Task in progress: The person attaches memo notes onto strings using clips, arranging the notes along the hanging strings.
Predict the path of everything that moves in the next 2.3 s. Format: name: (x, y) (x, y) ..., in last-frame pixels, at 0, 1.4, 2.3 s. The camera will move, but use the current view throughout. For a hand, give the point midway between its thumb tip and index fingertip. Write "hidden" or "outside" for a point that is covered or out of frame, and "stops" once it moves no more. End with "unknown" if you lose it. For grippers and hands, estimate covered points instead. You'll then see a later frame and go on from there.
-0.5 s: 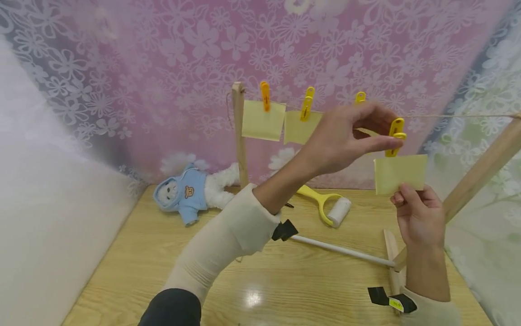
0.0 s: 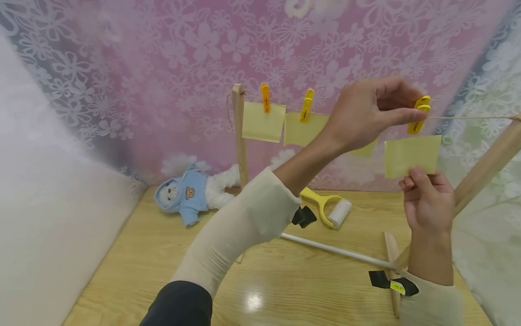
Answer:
yellow memo note: (412, 157) (414, 146) (414, 145)
left hand: (427, 112) (431, 113) (436, 104)
right hand: (419, 171) (417, 158) (415, 161)

